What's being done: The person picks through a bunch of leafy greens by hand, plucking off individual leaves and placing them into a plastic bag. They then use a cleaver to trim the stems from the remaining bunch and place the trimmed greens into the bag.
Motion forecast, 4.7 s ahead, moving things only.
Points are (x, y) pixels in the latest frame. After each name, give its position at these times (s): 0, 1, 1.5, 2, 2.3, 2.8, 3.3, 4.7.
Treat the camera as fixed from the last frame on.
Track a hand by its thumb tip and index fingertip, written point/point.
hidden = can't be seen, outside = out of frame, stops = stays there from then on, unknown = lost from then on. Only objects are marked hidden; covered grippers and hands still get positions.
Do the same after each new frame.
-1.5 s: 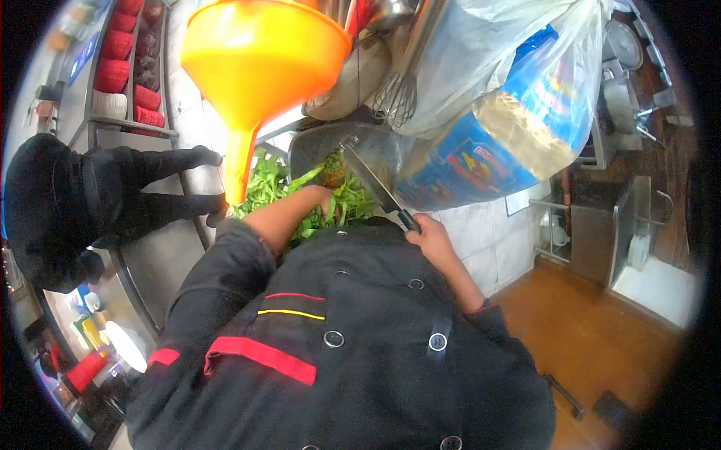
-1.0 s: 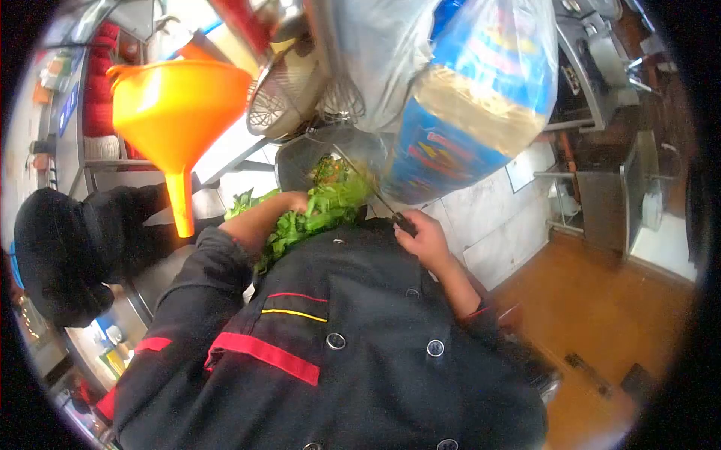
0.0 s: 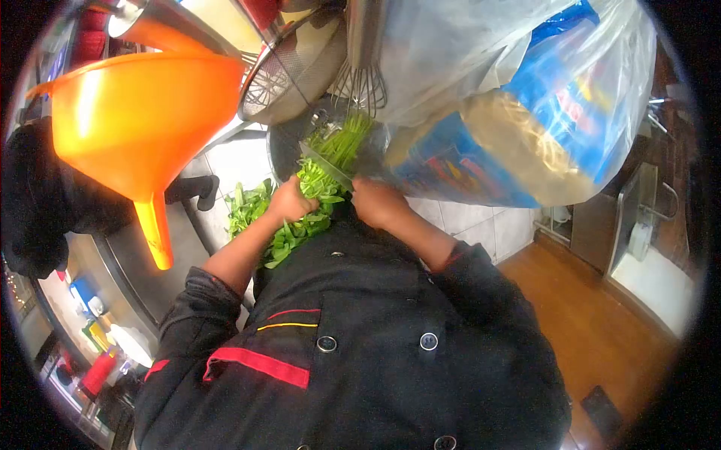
bunch of leafy greens: (306, 193) (301, 175) (300, 173) (302, 181) (300, 182) (297, 189) (295, 191) (286, 181)
cleaver with black and yellow handle: (336, 172) (360, 193) (344, 188) (341, 189) (333, 186) (331, 196) (333, 199) (381, 207)
left hand: (316, 199)/(298, 182) (310, 180)/(304, 158) (308, 194)/(298, 165) (308, 193)/(303, 172) (306, 190)/(304, 168) (302, 196)/(297, 176) (298, 194)/(300, 176) (297, 162)/(308, 145)
right hand: (358, 193)/(362, 189) (365, 207)/(366, 209) (340, 193)/(342, 192) (344, 198)/(348, 199) (334, 195)/(336, 196) (330, 205)/(337, 207) (331, 211)/(337, 214) (383, 214)/(385, 202)

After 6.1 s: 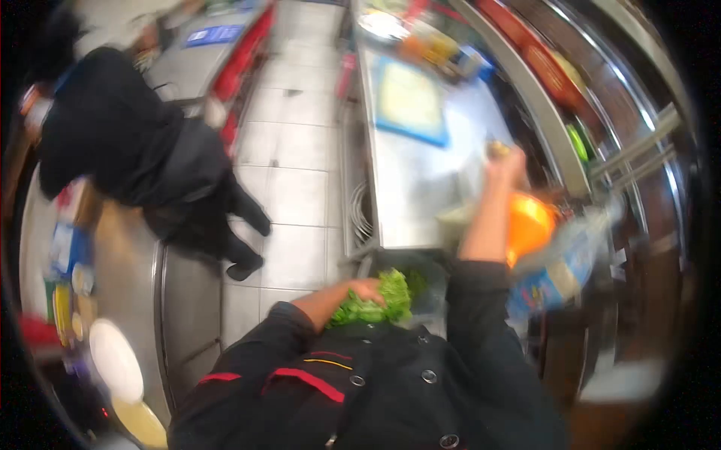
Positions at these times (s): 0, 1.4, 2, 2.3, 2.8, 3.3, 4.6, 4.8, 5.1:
bunch of leafy greens: (372, 301) (396, 310) (466, 355) (513, 364) (547, 327) (578, 292) (547, 140) (531, 124) (503, 123)
left hand: (381, 305)/(389, 295) (409, 309)/(416, 300) (497, 359)/(502, 346) (540, 369)/(537, 356) (570, 332)/(567, 325) (593, 295)/(591, 285) (558, 133)/(552, 125) (536, 113)/(529, 106) (507, 101)/(497, 92)
right hand: (513, 141)/(509, 142) (453, 332)/(442, 331) (494, 350)/(488, 344) (534, 372)/(529, 365) (573, 343)/(566, 337) (590, 294)/(588, 288) (553, 130)/(547, 126) (538, 108)/(532, 106) (501, 96)/(495, 97)

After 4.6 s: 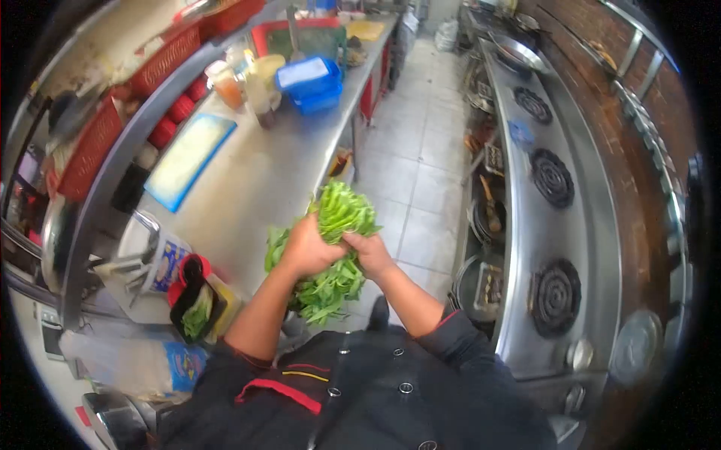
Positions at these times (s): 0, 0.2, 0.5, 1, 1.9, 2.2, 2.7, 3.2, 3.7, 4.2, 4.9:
bunch of leafy greens: (327, 253) (278, 211) (247, 203) (248, 202) (248, 185) stops
roll of plastic bags: hidden hidden hidden hidden hidden hidden hidden outside (298, 102) (289, 103) (294, 99)
left hand: (349, 241)/(345, 216) (292, 186)/(281, 171) (253, 166)/(235, 155) (259, 176)/(235, 176) (275, 209)/(260, 216) (273, 237)/(262, 245) (268, 218)/(256, 224) (250, 179)/(242, 185) (298, 95)/(299, 99) (278, 102)/(281, 108) (281, 79)/(285, 85)
right hand: (347, 230)/(342, 216) (292, 173)/(283, 170) (251, 158)/(242, 163) (267, 151)/(268, 148) unknown

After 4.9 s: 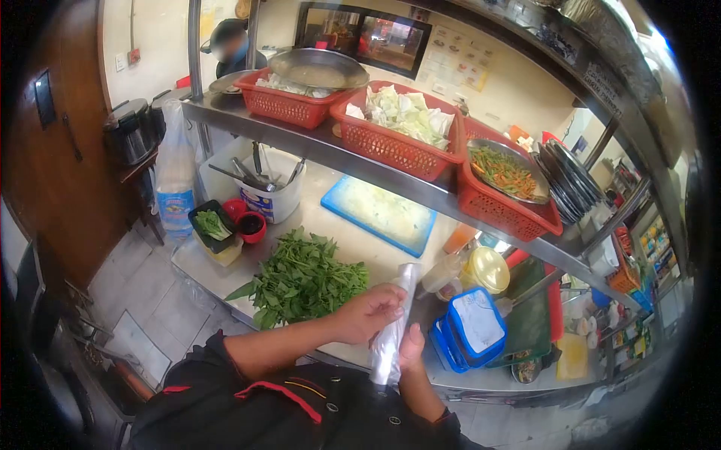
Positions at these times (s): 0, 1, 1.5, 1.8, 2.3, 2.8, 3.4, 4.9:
roll of plastic bags: (393, 324) (431, 336) (430, 353) (431, 355) (453, 368) (492, 392) (409, 336) hidden
clear plastic bag: hidden (332, 272) (341, 308) (348, 312) (339, 340) (222, 303) (337, 363) (289, 314)
left hand: (399, 307)/(394, 312) (228, 186)/(246, 202) (204, 183)/(229, 185) (220, 184)/(239, 190) (255, 213)/(262, 220) (221, 211)/(224, 210) (380, 371)/(391, 341) (304, 273)/(309, 252)
right hand: (417, 322)/(383, 310) (445, 323)/(414, 296) (444, 334)/(428, 328) (440, 337)/(431, 332) (459, 353)/(457, 336) (502, 379)/(506, 369) (417, 326)/(428, 316) unknown

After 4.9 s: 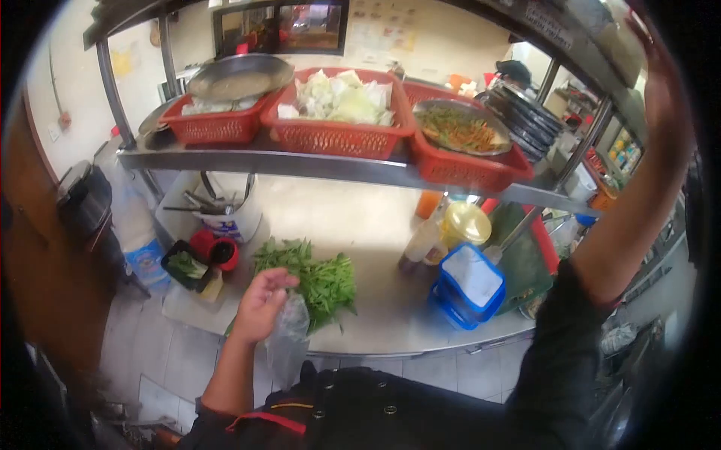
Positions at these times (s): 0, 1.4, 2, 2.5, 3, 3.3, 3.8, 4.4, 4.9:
clear plastic bag: (288, 335) (405, 349) (399, 370) (389, 375) (392, 380) (369, 375) (348, 367) (315, 363) (241, 342)
left hand: (287, 291)/(286, 268) (324, 312)/(323, 306) (352, 352)/(352, 354) (351, 358)/(353, 358) (389, 368)/(384, 366) (360, 372)/(344, 368) (313, 359)/(311, 353) (278, 370)/(279, 376) (243, 366)/(243, 368)

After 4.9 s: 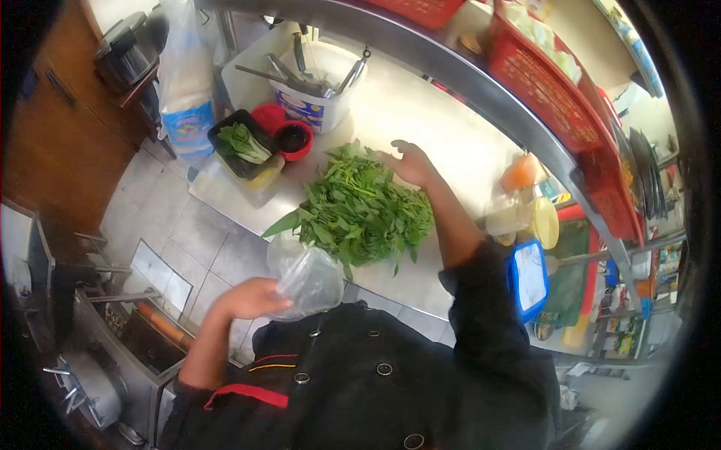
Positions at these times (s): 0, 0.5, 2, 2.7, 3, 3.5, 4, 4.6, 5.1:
bunch of leafy greens: (360, 211) (362, 216) (440, 224) (458, 225) (444, 231) (437, 233) (441, 241) (393, 236) (414, 220)
clear plastic bag: (306, 278) (286, 231) (394, 198) (411, 177) (411, 177) (411, 177) (400, 189) (441, 160) (476, 159)
left hand: (290, 301)/(284, 297) (327, 210)/(333, 230) (395, 163)/(389, 169) (404, 226)/(394, 223) (431, 208)/(430, 217) (442, 221)/(430, 220) (383, 177)/(373, 168) (414, 182)/(412, 177) (437, 202)/(438, 198)
right hand: (379, 155)/(391, 142) (341, 194)/(349, 179) (473, 242)/(460, 224) (487, 220)/(481, 204) (471, 226)/(465, 215) (455, 228)/(447, 219) (471, 230)/(462, 217) (412, 221)/(404, 219) (441, 196)/(423, 184)

